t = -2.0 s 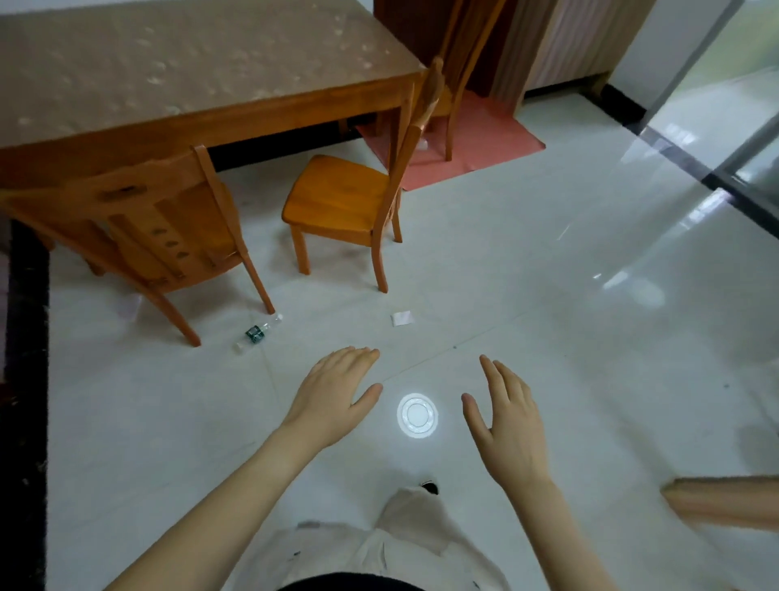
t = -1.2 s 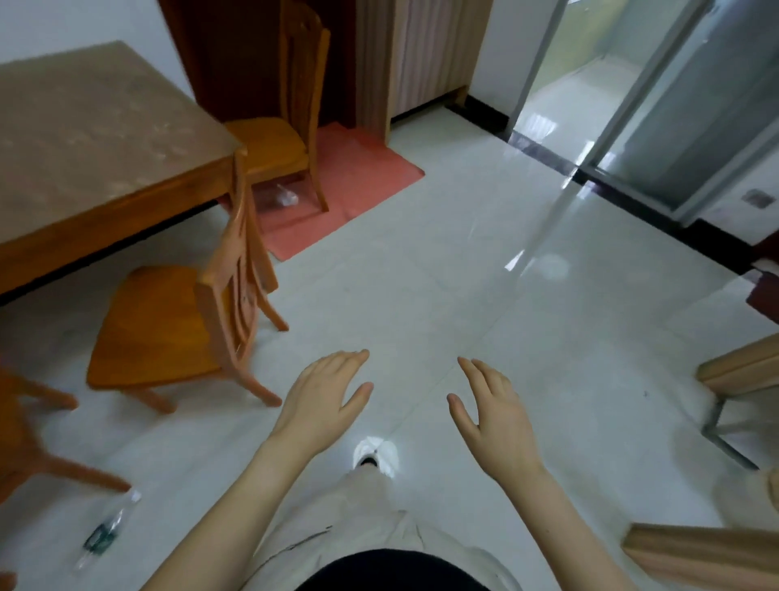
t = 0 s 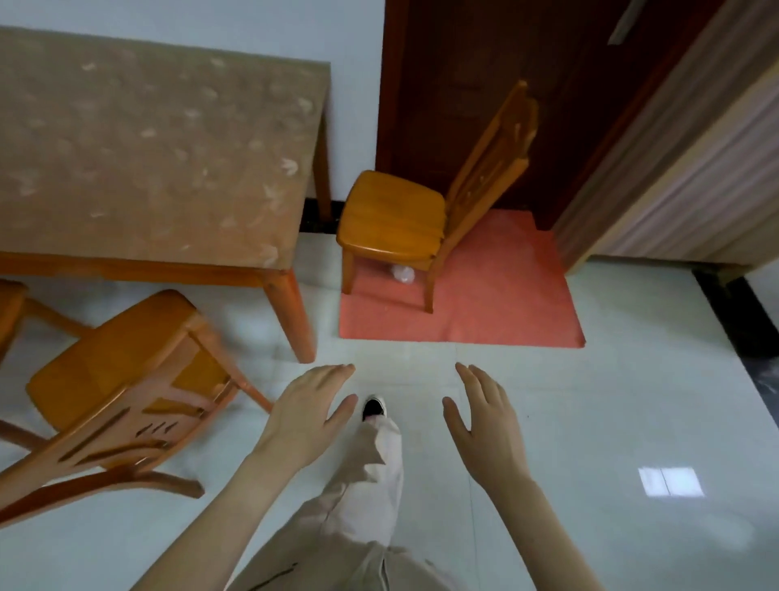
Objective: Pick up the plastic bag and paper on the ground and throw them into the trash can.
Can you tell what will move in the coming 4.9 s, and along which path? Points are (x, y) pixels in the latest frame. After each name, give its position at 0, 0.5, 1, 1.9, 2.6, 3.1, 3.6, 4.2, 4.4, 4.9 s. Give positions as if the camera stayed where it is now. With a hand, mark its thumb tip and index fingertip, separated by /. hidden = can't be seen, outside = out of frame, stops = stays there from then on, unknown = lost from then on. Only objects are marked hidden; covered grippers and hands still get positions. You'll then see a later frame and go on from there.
crumpled translucent plastic bag: (403, 273) (403, 273) (403, 273) (403, 273) (391, 284) (390, 297) (415, 229) (415, 200) (410, 238) (395, 407)
left hand: (353, 396)/(351, 372) (395, 248)/(389, 239) (387, 288)/(382, 282) (380, 305)/(376, 296) (378, 317)/(375, 307) (372, 320)/(370, 311) (383, 242)/(374, 234) (389, 240)/(361, 229) (413, 300)/(379, 300) (443, 534)/(400, 556)
right hand: (448, 401)/(461, 369) (456, 245)/(457, 236) (415, 285)/(413, 277) (396, 275)/(402, 264) (391, 295)/(390, 287) (391, 308)/(392, 298) (420, 245)/(424, 234) (426, 220)/(415, 213) (429, 262)/(411, 241) (414, 409)/(389, 402)

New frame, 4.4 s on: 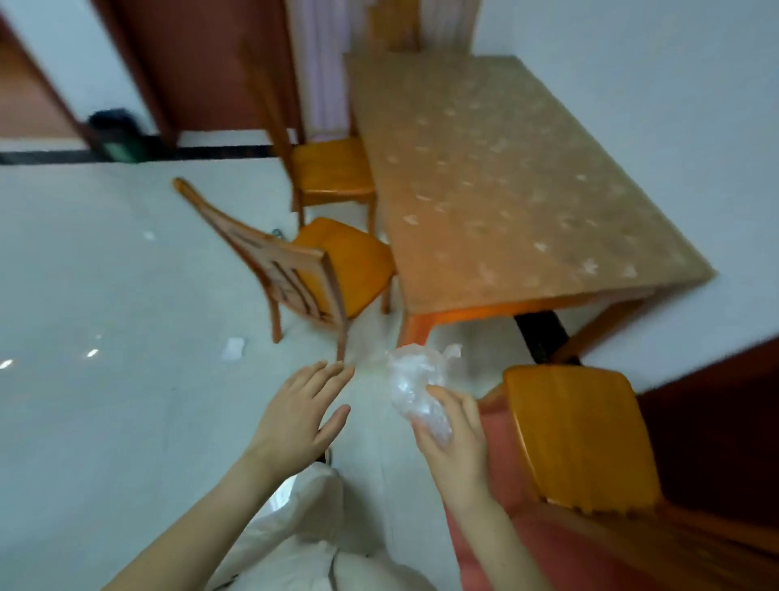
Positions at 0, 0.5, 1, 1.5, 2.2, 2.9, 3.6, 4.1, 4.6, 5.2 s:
crumpled translucent plastic bag: (420, 385) (186, 401) outside (62, 234) (173, 277) (241, 334) (234, 335) (173, 292) outside outside
folded white paper: (234, 349) (234, 349) (234, 349) (234, 349) (234, 349) (234, 349) (232, 348) (163, 319) outside outside
left hand: (345, 404)/(347, 373) (100, 462)/(102, 429) outside (7, 296)/(21, 285) (155, 299)/(161, 289) (236, 346)/(240, 334) (232, 348)/(234, 348) (167, 319)/(170, 320) (9, 193)/(14, 193) outside
right hand: (415, 426)/(425, 392) (229, 426)/(230, 395) (65, 368)/(78, 344) (112, 275)/(131, 264) (197, 302)/(205, 290) (255, 349)/(260, 341) (248, 351)/(253, 343) (193, 320)/(200, 309) (52, 188)/(65, 174) outside

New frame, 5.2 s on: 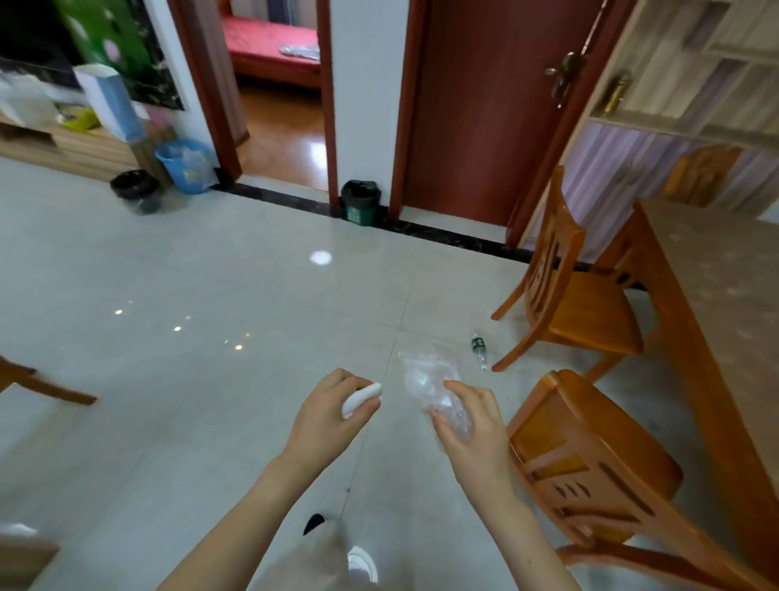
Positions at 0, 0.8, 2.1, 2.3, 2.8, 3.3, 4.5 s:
crumpled translucent plastic bag: (433, 386) (335, 223) (343, 102) (347, 91) (366, 106) (369, 162) (361, 190)
folded white paper: (360, 397) (281, 221) (312, 86) (319, 75) (341, 91) (350, 158) hidden
left hand: (375, 401)/(377, 399) (299, 244)/(299, 243) (318, 107)/(319, 106) (325, 94)/(325, 94) (344, 108)/(343, 108) (350, 170)/(351, 169) (346, 188)/(344, 187)
right hand: (433, 410)/(443, 384) (334, 237)/(338, 221) (343, 108)/(346, 103) (345, 97)/(349, 93) (365, 110)/(368, 107) (367, 164)/(370, 162) (361, 194)/(363, 190)

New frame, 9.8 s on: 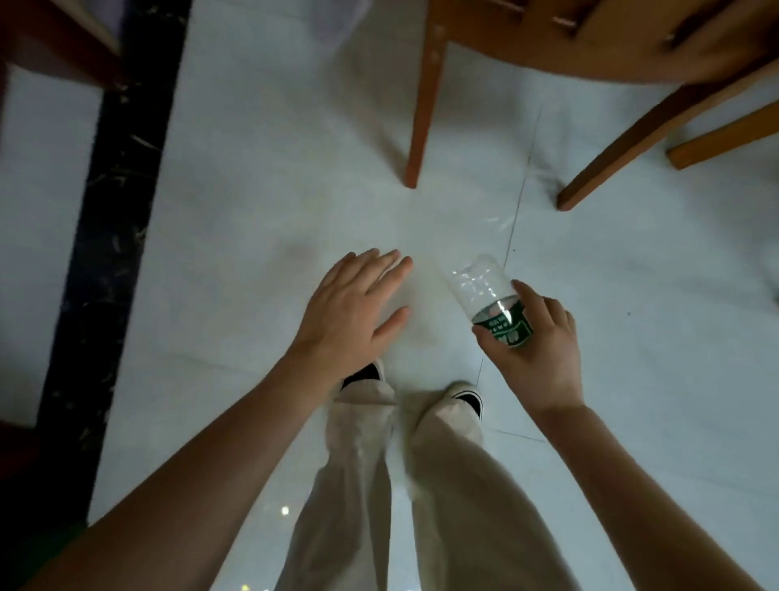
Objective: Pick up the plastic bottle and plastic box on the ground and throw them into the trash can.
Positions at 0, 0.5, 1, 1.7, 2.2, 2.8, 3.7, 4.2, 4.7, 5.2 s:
clear plastic bottle with green label: (497, 312) hidden hidden hidden hidden outside (375, 43) outside hidden hidden
translucent white plastic box: (337, 18) (337, 18) (337, 18) (337, 18) (337, 18) (337, 18) (351, 11) outside hidden hidden

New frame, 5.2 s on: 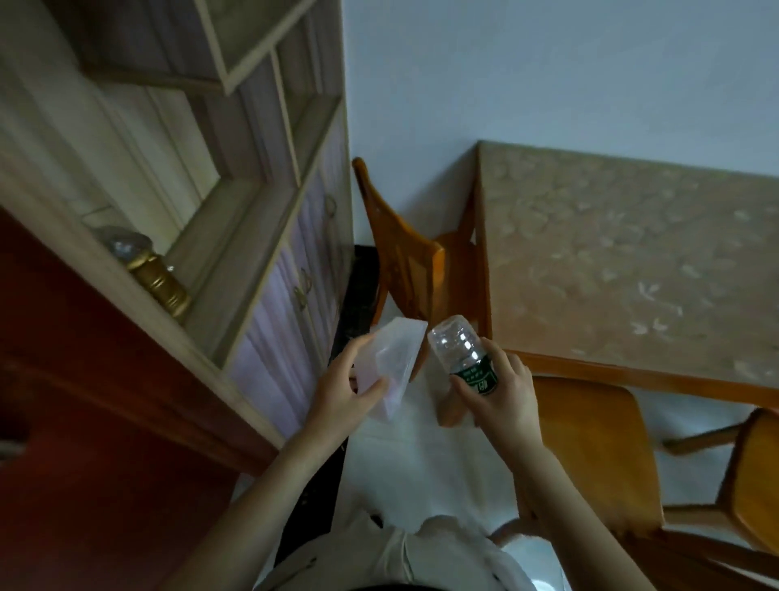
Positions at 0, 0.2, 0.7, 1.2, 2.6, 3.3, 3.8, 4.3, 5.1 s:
clear plastic bottle with green label: (469, 362) (448, 378) (367, 556) outside hidden outside outside outside outside
translucent white plastic box: (391, 362) (367, 399) outside outside hidden outside outside outside hidden
left hand: (388, 378)/(378, 336) (370, 423)/(346, 380) outside unknown
right hand: (454, 378)/(482, 338) (439, 395)/(458, 349) (380, 588)/(359, 523) outside unknown

